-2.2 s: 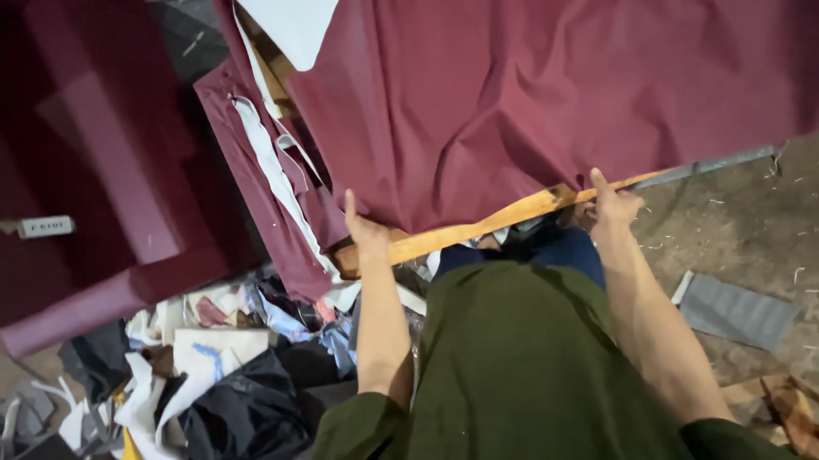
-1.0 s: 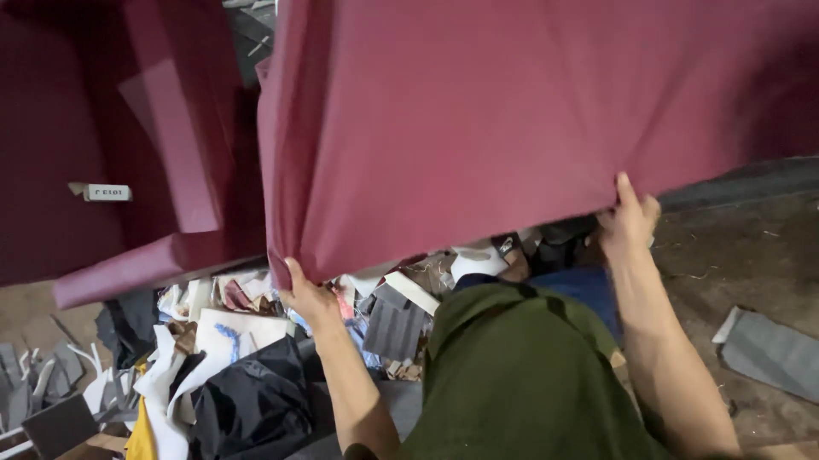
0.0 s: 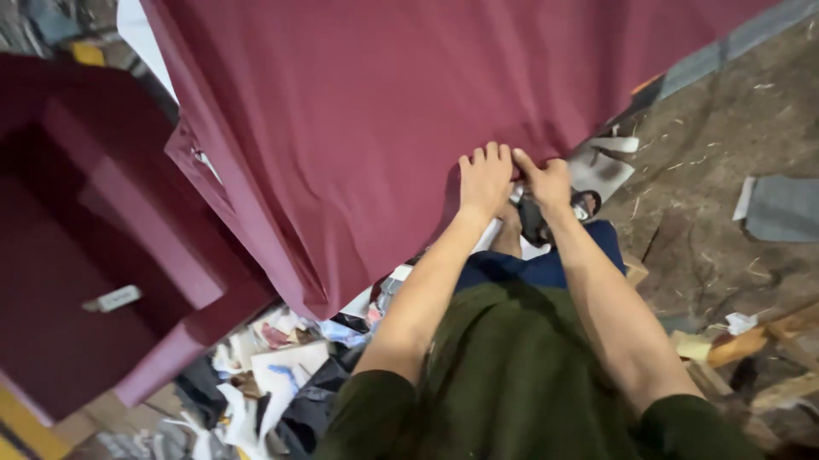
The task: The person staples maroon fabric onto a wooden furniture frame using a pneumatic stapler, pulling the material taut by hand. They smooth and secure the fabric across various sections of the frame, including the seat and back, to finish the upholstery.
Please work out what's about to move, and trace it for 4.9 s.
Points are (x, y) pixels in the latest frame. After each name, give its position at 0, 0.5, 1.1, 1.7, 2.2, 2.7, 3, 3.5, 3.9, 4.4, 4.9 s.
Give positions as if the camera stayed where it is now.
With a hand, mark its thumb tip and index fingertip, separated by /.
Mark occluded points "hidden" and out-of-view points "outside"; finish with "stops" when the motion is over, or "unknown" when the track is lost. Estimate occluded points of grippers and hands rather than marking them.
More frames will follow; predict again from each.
maroon upholstery fabric sheet: (416, 96) (444, 34) (516, 13) outside outside outside outside outside (433, 13) (434, 29) (441, 14)
red pneumatic stapler with blue hose: hidden hidden hidden hidden hidden outside outside outside outside (616, 177) (608, 168)
left hand: (505, 174)/(499, 154) (489, 172)/(485, 169) (508, 198)/(501, 196) (531, 159)/(513, 103) (529, 163)/(540, 121) (530, 161)/(546, 121) (532, 157)/(550, 114) (536, 153)/(554, 111) (530, 159)/(547, 118) (521, 162)/(540, 130) (497, 172)/(523, 130)
right hand: (518, 150)/(525, 174) (509, 150)/(510, 171) (524, 180)/(523, 191) (499, 169)/(492, 175) outside outside outside outside unknown

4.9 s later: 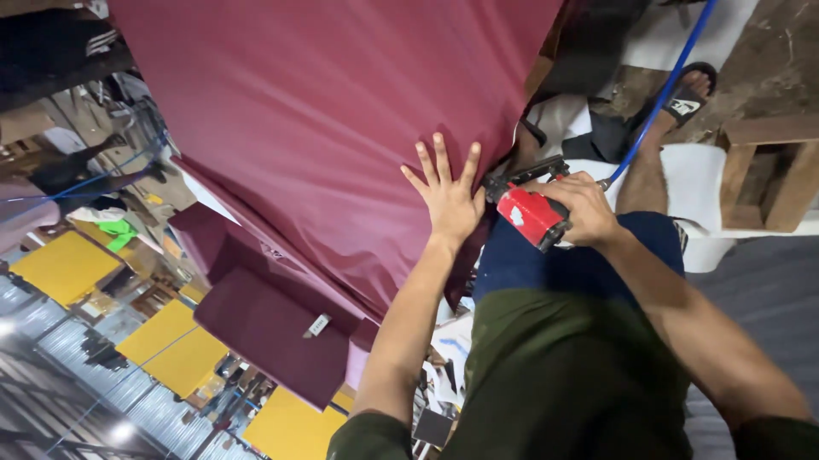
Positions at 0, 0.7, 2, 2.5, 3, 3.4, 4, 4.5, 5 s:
maroon upholstery fabric sheet: (333, 96) (341, 92) hidden outside outside outside outside outside outside
red pneumatic stapler with blue hose: (531, 208) (653, 190) hidden hidden outside stops
right hand: (538, 222)/(529, 184) (659, 216)/(657, 174) outside unknown

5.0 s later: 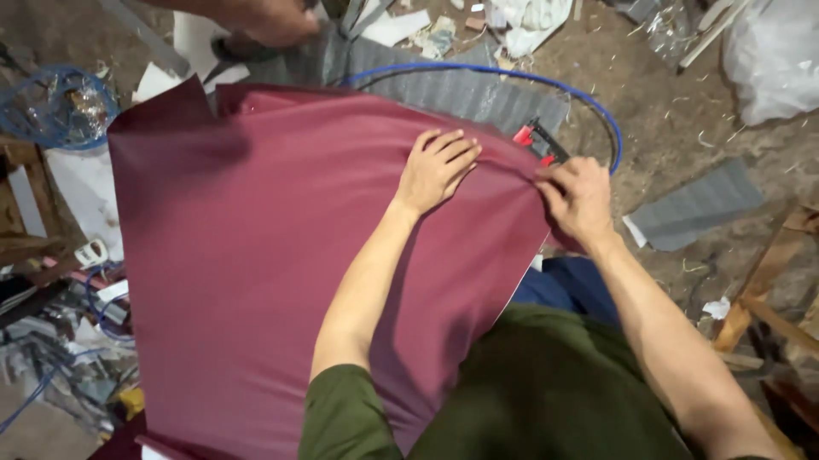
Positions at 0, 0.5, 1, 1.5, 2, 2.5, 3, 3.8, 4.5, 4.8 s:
maroon upholstery fabric sheet: (301, 262) (316, 265) (315, 243) (298, 234) (331, 205) (482, 128) (425, 48) (444, 175) (374, 238) (292, 273)
red pneumatic stapler with blue hose: (540, 143) (540, 143) (540, 143) (540, 143) (540, 143) (540, 143) (540, 161) (541, 213) (602, 172) (692, 69)
left hand: (472, 169)/(478, 151) (496, 152)/(478, 157) (508, 139)/(487, 152) (524, 132)/(509, 137) (529, 186)/(467, 147) (541, 162)/(493, 122) (532, 157)/(491, 113) (522, 157)/(482, 119) (535, 168)/(489, 125) (487, 164)/(449, 133)
right hand: (539, 187)/(540, 176) (567, 173)/(569, 179) (552, 162)/(545, 185) (535, 168)/(534, 159) (519, 169)/(524, 163) (533, 175)/(545, 159) unknown

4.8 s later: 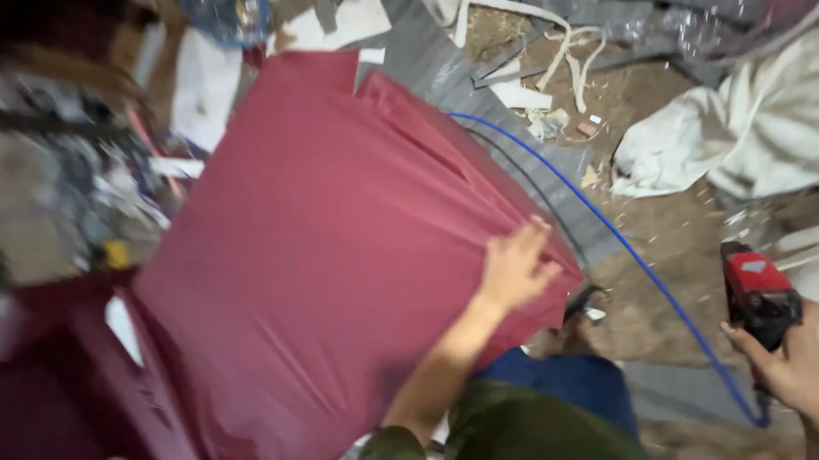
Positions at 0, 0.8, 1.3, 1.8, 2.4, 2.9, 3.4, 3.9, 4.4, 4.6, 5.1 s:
maroon upholstery fabric sheet: (339, 249) (253, 244) (257, 228) (251, 208) (252, 198) (260, 205) (287, 227) (314, 249) (323, 253) (330, 255) (337, 264)
red pneumatic stapler with blue hose: (760, 294) (513, 302) (520, 303) (520, 303) (520, 303) (520, 303) (509, 308) (557, 285) (549, 284) (535, 160) (468, 52)
left hand: (548, 264)/(532, 220) (418, 165)/(397, 153) (386, 143)/(391, 123) (381, 131)/(375, 101) (380, 88)/(374, 80) (391, 60)/(389, 74) (393, 47)/(396, 45) (389, 42)/(392, 41) (391, 44)/(394, 47) (391, 43)/(395, 45) (390, 36)/(391, 37)
right hand: (726, 332)/(767, 327) (529, 320)/(506, 298) (479, 182)/(475, 177) (393, 142)/(405, 144) (387, 100)/(397, 90) (395, 97)/(412, 88) (499, 297)/(489, 274) (526, 309)/(507, 293) (535, 287)/(512, 261) (510, 168)/(480, 154) (455, 49)/(440, 46)

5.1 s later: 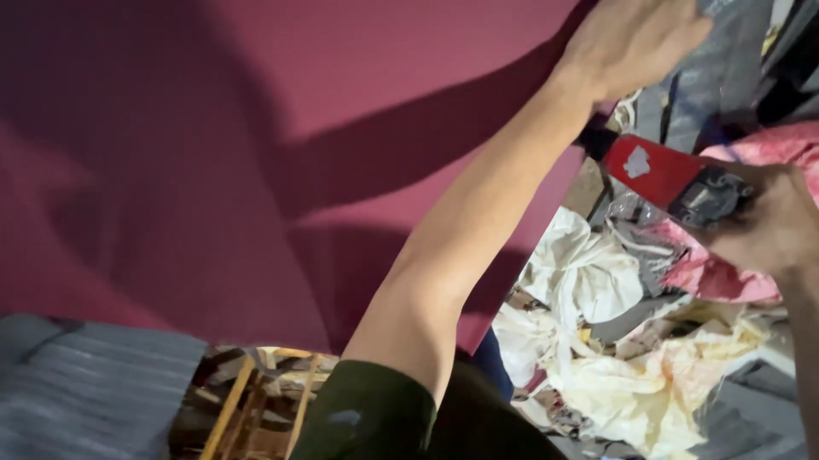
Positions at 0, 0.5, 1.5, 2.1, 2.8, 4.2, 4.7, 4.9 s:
maroon upholstery fabric sheet: (256, 147) (260, 144) (292, 195) (315, 206) (310, 233) (334, 318) (338, 339) (342, 338)
red pneumatic stapler with blue hose: (665, 179) (663, 170) (639, 257) (617, 209) (614, 267) (553, 322) (534, 346) (523, 360)
left hand: (691, 29)/(688, 24) (694, 25)/(684, 21) (546, 240)/(540, 196) (543, 234)/(546, 195) (525, 264)/(520, 227) (486, 331)/(481, 306) (492, 352)/(478, 310) (454, 371)/(446, 333)
right hand: (685, 211)/(686, 172) (706, 204)/(691, 148) (649, 291)/(646, 269) (663, 247)/(647, 204) (637, 293)/(630, 251) (574, 366)/(559, 320) (551, 389)/(539, 345) (540, 396)/(529, 357)

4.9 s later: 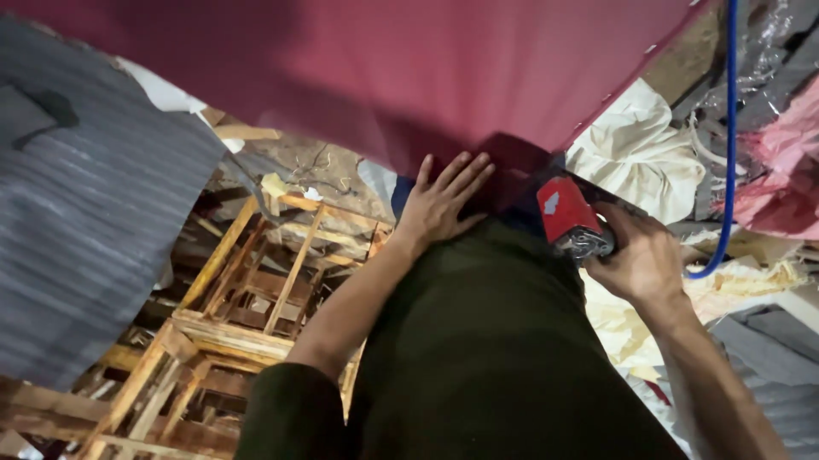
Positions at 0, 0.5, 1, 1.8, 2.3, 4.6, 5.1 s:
maroon upholstery fabric sheet: (384, 57) (400, 99) (362, 94) outside outside outside hidden
red pneumatic stapler with blue hose: (573, 217) (539, 243) (545, 271) (448, 229) (369, 195) outside outside
left hand: (487, 213)/(492, 162) (458, 193)/(492, 162) (439, 199)/(474, 167) (349, 177)/(357, 138) (324, 170)/(336, 157) outside unknown
right hand: (592, 250)/(596, 203) (551, 276)/(558, 232) (549, 298)/(556, 257) unknown

